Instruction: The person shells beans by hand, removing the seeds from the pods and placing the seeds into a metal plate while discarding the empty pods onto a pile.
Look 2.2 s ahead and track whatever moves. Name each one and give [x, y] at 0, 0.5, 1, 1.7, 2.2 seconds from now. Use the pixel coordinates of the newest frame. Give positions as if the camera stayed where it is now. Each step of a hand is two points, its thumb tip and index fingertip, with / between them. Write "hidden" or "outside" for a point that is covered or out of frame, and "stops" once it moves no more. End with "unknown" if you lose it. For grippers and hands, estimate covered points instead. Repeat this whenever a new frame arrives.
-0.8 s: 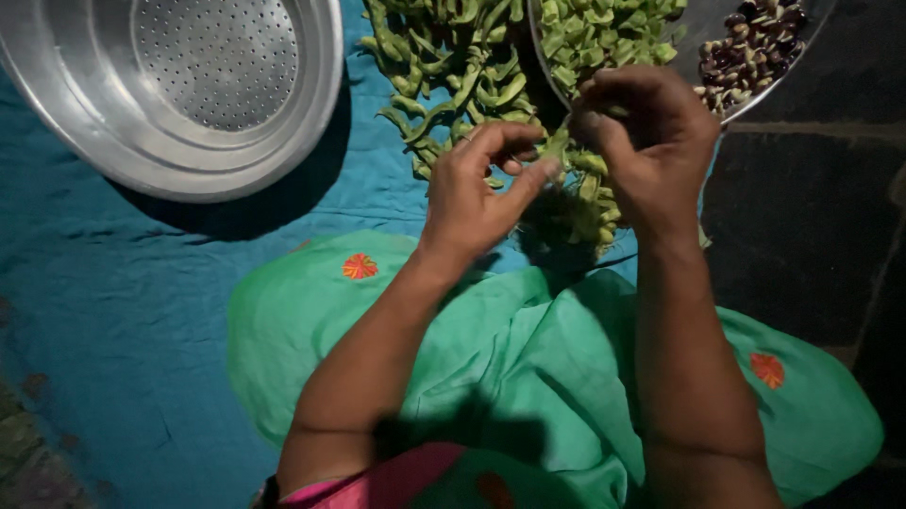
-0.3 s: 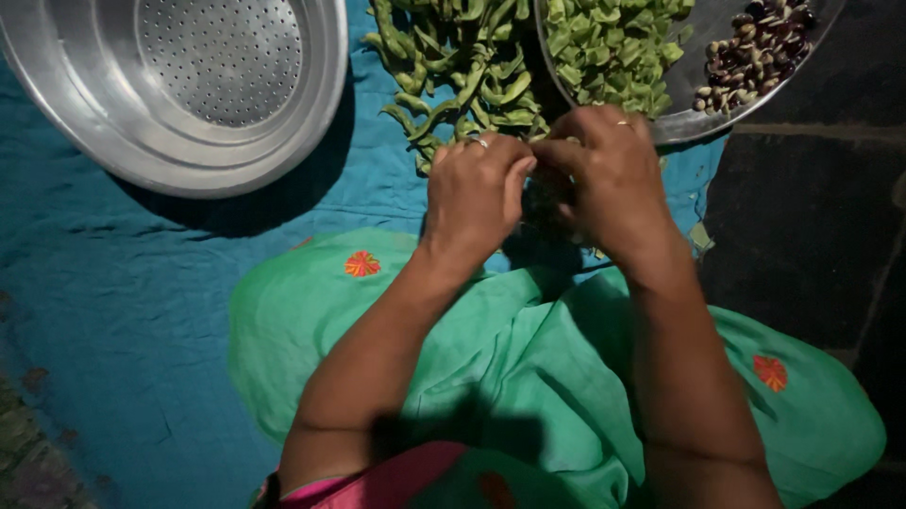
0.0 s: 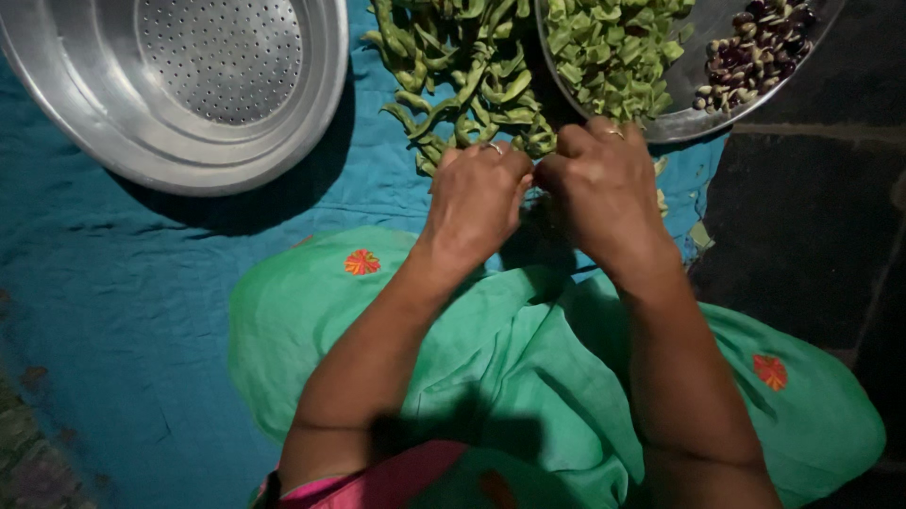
green bean pod: hidden hidden [679, 87] [596, 145] [551, 131]
left hand: [530, 180]/[526, 173] [539, 143]/[538, 144] [550, 161]/[542, 161] [555, 150]/[552, 134] [540, 145]/[537, 139]
right hand: [553, 183]/[546, 180] [572, 137]/[568, 127] [724, 57]/[722, 47] [602, 104]/[597, 83] [554, 147]/[555, 113]

